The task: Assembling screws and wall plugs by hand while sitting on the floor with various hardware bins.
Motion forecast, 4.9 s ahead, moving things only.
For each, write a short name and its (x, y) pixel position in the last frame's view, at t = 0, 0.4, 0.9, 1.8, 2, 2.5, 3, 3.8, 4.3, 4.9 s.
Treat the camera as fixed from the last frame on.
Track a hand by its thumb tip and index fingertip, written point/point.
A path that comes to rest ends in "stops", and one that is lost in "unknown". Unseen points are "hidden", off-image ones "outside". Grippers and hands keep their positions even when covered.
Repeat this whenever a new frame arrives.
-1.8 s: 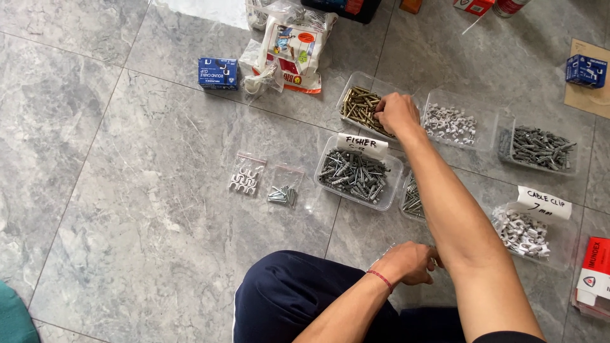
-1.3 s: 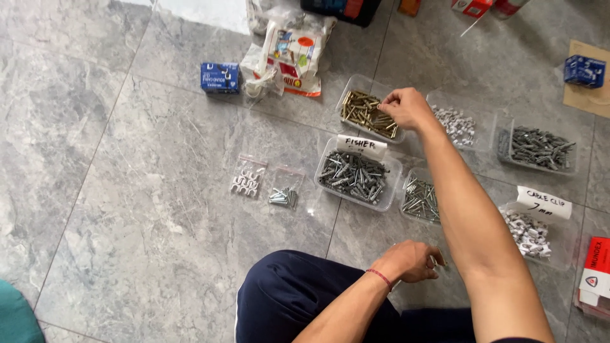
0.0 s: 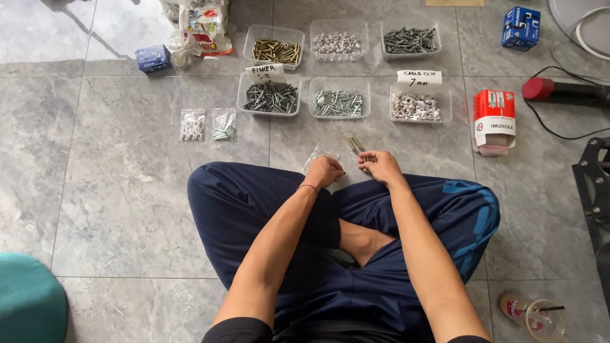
brass anchor sleeve: hidden hidden hidden hidden (340, 166) (340, 166) (340, 166) (343, 159) (345, 155) (361, 146)
silver anchor bolt: hidden hidden (347, 156) (339, 157) (331, 153) (337, 153) (336, 154) (336, 154) (340, 147) (339, 144)
left hand: (343, 174)/(344, 172) (345, 172)/(344, 168) (350, 165)/(346, 158) (343, 169)/(341, 164) (334, 158)/(330, 156) (337, 161)/(335, 156) (336, 161)/(334, 157) (336, 161)/(334, 157) (342, 148)/(344, 139) (333, 142)/(338, 136)
right hand: (365, 166)/(359, 156) (357, 163)/(355, 155) (354, 160)/(350, 149) (366, 158)/(359, 154) (365, 161)/(358, 158) (362, 160)/(358, 148) (360, 163)/(357, 158) (347, 166)/(348, 159) (341, 163)/(347, 159) (362, 150)/(364, 142)

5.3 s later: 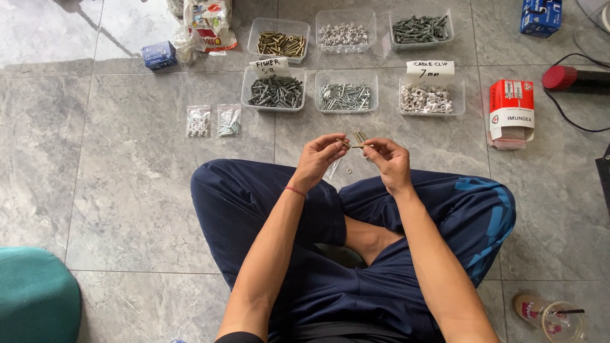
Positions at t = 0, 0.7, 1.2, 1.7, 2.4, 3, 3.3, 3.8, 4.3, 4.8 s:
brass anchor sleeve: (361, 146) (354, 144) (355, 150) (350, 153) (345, 153) (343, 157) (342, 154) (342, 155) (341, 155) (337, 151)
left hand: (340, 143)/(343, 134) (343, 145)/(345, 135) (353, 159)/(351, 150) (352, 158)/(352, 143) (348, 151)/(341, 142) (343, 153)/(336, 147) (342, 151)/(335, 145) (341, 151)/(333, 149) (344, 151)/(335, 151) (337, 146)/(328, 148)
right hand: (365, 149)/(367, 143) (365, 146)/(366, 140) (358, 146)/(361, 143) (374, 151)/(374, 146) (356, 169)/(358, 165) (348, 178)/(351, 175) (349, 176)/(352, 175) (347, 160)/(351, 158) (347, 159)/(353, 156) (351, 155)/(359, 154)

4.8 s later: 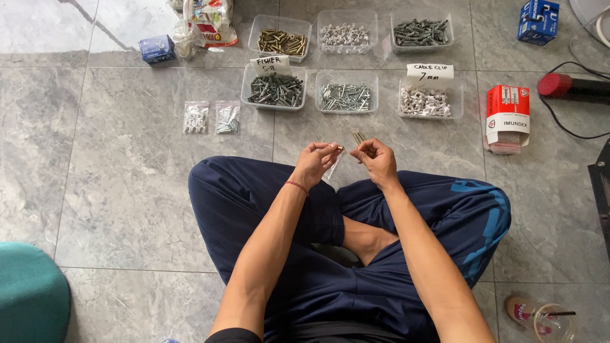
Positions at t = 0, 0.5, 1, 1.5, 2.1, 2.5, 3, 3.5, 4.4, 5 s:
brass anchor sleeve: (335, 148) (334, 146) (330, 144) (334, 149) (334, 150) (334, 149) (336, 149) (337, 148) (348, 150) (371, 136)
left hand: (336, 142)/(327, 144) (336, 141)/(326, 143) (331, 137)/(322, 140) (337, 144)/(327, 144) (337, 143)/(326, 145) (338, 143)/(326, 146) (339, 144)/(328, 146) (340, 146)/(330, 145) (346, 145)/(338, 141) (343, 153)/(339, 141)
right hand: (350, 152)/(358, 151) (348, 151)/(350, 150) (343, 175)/(346, 172) (348, 155)/(349, 150) (343, 157)/(347, 150) (343, 154)/(346, 150) (341, 151)/(348, 157) (341, 154)/(346, 160) (353, 144)/(354, 160) (376, 139)/(379, 151)

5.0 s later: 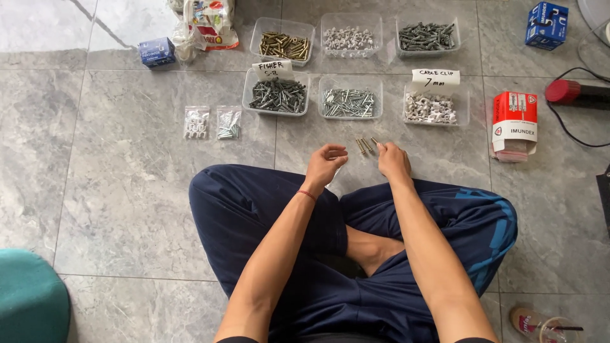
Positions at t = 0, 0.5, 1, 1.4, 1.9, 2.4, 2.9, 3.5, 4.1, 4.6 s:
left hand: (348, 160)/(343, 147) (355, 162)/(354, 157) (361, 178)/(362, 173) (364, 184)/(367, 175) (369, 187)/(373, 178) (369, 188)/(375, 178) (370, 188)/(377, 178) (374, 187)/(379, 179) stops
right hand: (380, 145)/(383, 156) (372, 146)/(379, 148) (347, 104)/(351, 107) (309, 64)/(305, 67) (294, 63)/(294, 59) (286, 55)/(287, 50) (303, 55)/(302, 56) (302, 50)/(304, 51) (303, 48)/(304, 48) (308, 45)/(307, 52)

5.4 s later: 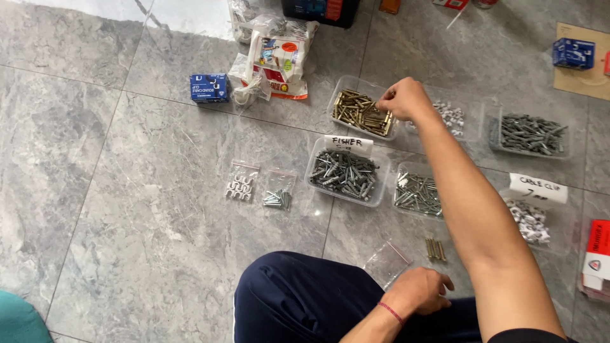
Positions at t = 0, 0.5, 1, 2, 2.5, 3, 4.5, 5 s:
brass anchor sleeve: (377, 106) (445, 248) (453, 255) (444, 277) (450, 274) (443, 272) (450, 276) (450, 273)
silver anchor bolt: hidden hidden hidden (431, 271) (423, 263) (419, 255) (417, 256) (424, 261)
left hand: (444, 304)/(447, 291) (412, 283)/(413, 270) (399, 281)/(399, 264) (429, 285)/(427, 268) (427, 275)/(425, 249) (423, 267)/(419, 241) (419, 259)/(418, 241) (423, 263)/(421, 246)
right hand: (383, 108)/(385, 105) (443, 250)/(445, 249) (451, 258)/(445, 249) (441, 272)/(437, 245) (435, 283)/(437, 265) (445, 274)/(439, 262) (457, 279)/(463, 270) (452, 277)/(464, 265)

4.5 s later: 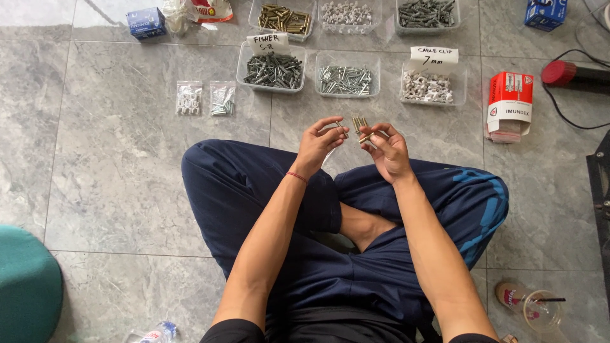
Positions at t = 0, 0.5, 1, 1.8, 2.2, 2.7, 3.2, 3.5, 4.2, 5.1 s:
brass anchor sleeve: (367, 136) (367, 134) (366, 134) (344, 130) (343, 132) (344, 134) (342, 134) stops
small hex nut: (374, 141) (374, 141) (374, 141) (374, 141) (374, 141) (373, 136) (369, 145) (352, 143) (359, 137) (348, 135)
left hand: (342, 129)/(340, 117) (344, 129)/(342, 119) (347, 131)/(343, 124) (345, 131)/(339, 119) (341, 127)/(336, 121) (343, 128)/(338, 123) (342, 128)/(336, 123) (340, 127)/(334, 123) stops
right hand: (372, 137)/(375, 128) (369, 137)/(376, 124) (370, 138)/(378, 123) (345, 140)/(351, 119) (379, 141)/(387, 133) (371, 142)/(375, 134) (369, 146)/(370, 143) (352, 146)/(354, 140) (355, 140)/(363, 134) (348, 137)/(349, 133)

